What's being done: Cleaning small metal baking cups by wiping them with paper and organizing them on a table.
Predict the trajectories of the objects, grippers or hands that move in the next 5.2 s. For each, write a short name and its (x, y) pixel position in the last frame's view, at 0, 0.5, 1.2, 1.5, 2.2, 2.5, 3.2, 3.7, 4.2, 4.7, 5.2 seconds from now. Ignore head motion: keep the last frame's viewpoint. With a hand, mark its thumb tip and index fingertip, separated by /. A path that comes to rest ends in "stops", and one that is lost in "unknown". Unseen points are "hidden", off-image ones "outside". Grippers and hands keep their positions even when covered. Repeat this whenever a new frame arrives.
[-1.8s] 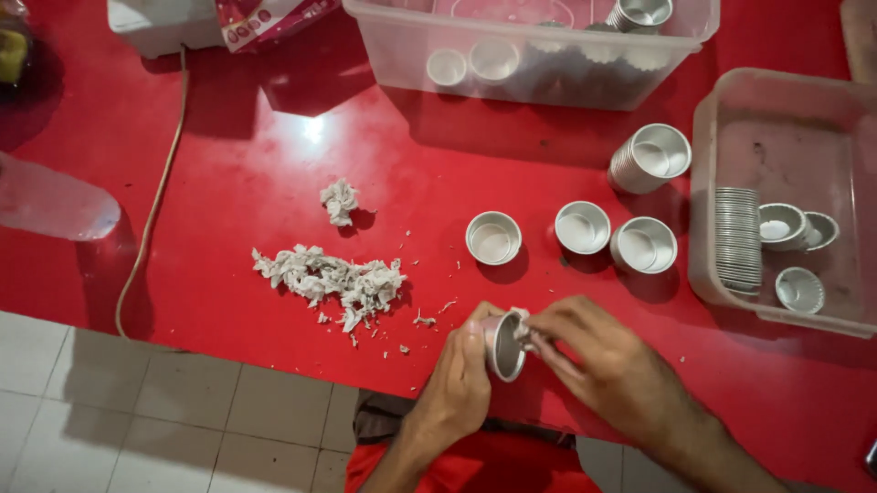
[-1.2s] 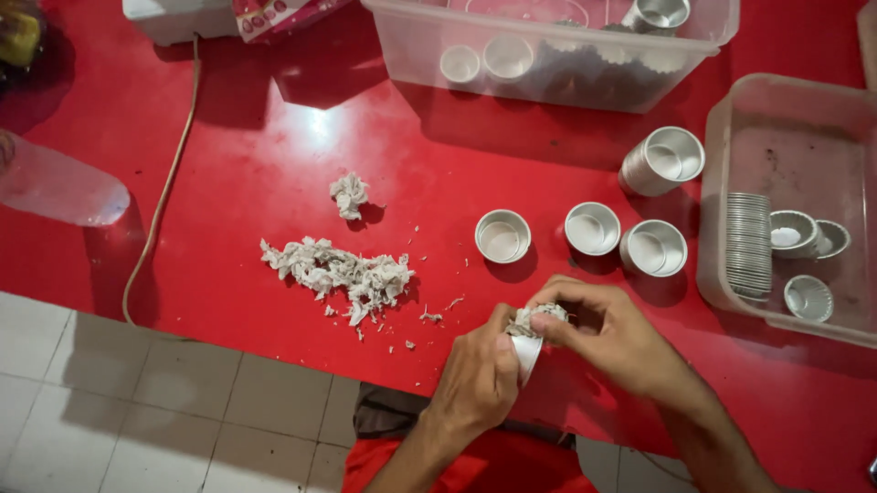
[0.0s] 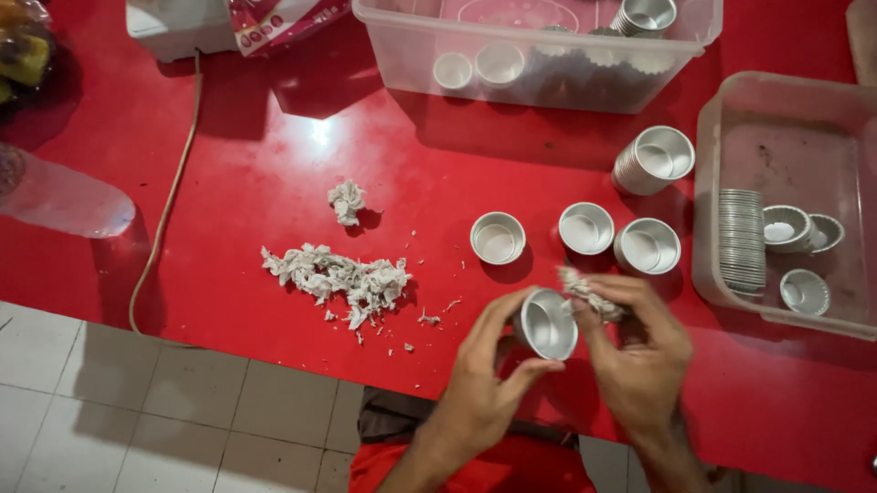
small smooth metal baking cup: (548, 325) (528, 324) (509, 308) (528, 309) (517, 308) (527, 306) (527, 302) (519, 312) (524, 326) (532, 334) (519, 322)
crumpled white paper wad: (588, 294) (544, 342) (573, 302) (582, 301) (545, 293) (553, 319) (555, 341) (549, 324) (536, 295) (538, 312) (546, 295)
left hand: (563, 366)/(535, 293) (541, 358)/(528, 300) (528, 347)/(493, 286) (544, 344)/(517, 273) (528, 337)/(506, 277) (526, 337)/(521, 281) (518, 332)/(522, 279) (510, 328)/(528, 298) (516, 331)/(528, 295) (523, 336)/(532, 316) (498, 325)/(535, 295)
right hand: (571, 306)/(582, 290) (548, 351)/(537, 343) (569, 314)/(552, 310) (566, 307)/(553, 277) (538, 316)/(531, 284) (550, 350)/(532, 333) (559, 345)/(573, 318) (550, 319)/(546, 300) (539, 310)/(541, 307) (542, 314)/(538, 312) (549, 306)/(548, 295)

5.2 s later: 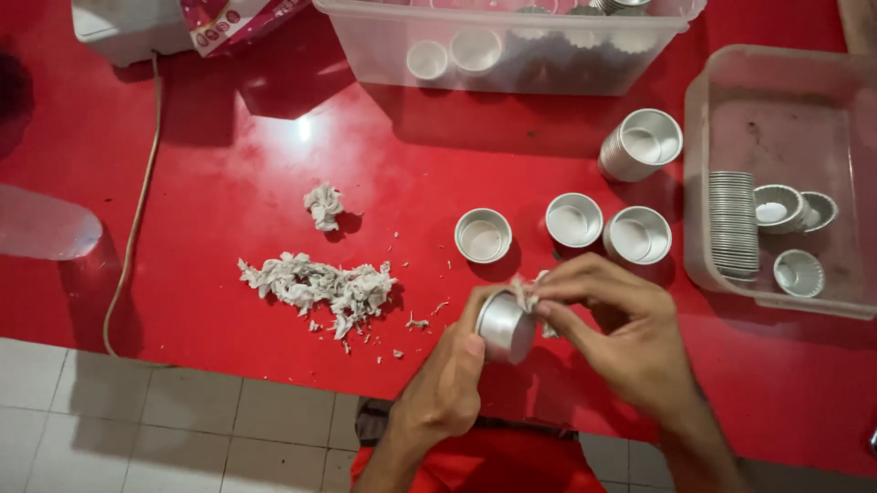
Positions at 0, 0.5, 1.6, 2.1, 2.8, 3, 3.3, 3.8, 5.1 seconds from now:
small smooth metal baking cup: (504, 327) (512, 320) (515, 334) (504, 308) (509, 299) (492, 304) (517, 316) (505, 329) (522, 356)
crumpled white paper wad: (532, 297) (527, 282) (517, 287) (528, 339) (529, 279) (531, 321) (587, 312) (547, 352) (530, 307)
left hand: (481, 335)/(522, 295) (491, 326)/(530, 289) (491, 328)/(529, 326) (483, 321)/(511, 283) (512, 322)/(507, 286) (481, 317)/(500, 290) (529, 343)/(500, 294) (498, 339)/(505, 318) (519, 389)/(516, 314)
right hand: (536, 308)/(534, 297) (528, 292)/(530, 279) (527, 291)/(522, 286) (533, 327)/(531, 320) (530, 301)/(524, 293) (531, 339)/(524, 333) (590, 324)/(588, 311) (547, 357)/(547, 362) (540, 312)/(532, 302)

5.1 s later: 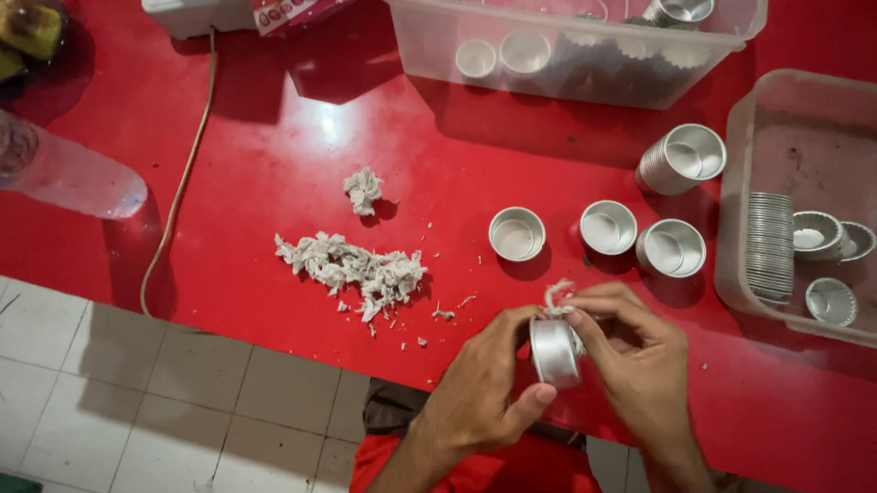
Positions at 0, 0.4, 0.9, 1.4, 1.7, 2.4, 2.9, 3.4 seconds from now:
small smooth metal baking cup: (554, 352) (539, 326) (536, 338) (543, 311) (557, 342) (548, 322) (537, 326) (551, 320)
crumpled white paper wad: (562, 307) (570, 327) (581, 322) (568, 363) (559, 312) (577, 354) (576, 340) (586, 305)
left hand: (552, 382)/(547, 312) (541, 347)/(537, 307) (513, 356)/(546, 312) (554, 347)/(532, 278) (564, 375)/(546, 296) (554, 361)/(532, 282) (546, 364)/(526, 283) (561, 357)/(544, 273)
right hand: (570, 313)/(563, 302) (573, 327)/(572, 325) (584, 318)/(582, 308) (574, 351)/(569, 348) (564, 326)/(560, 315) (578, 339)/(572, 329) (586, 338)/(581, 328) (615, 330)/(617, 290)

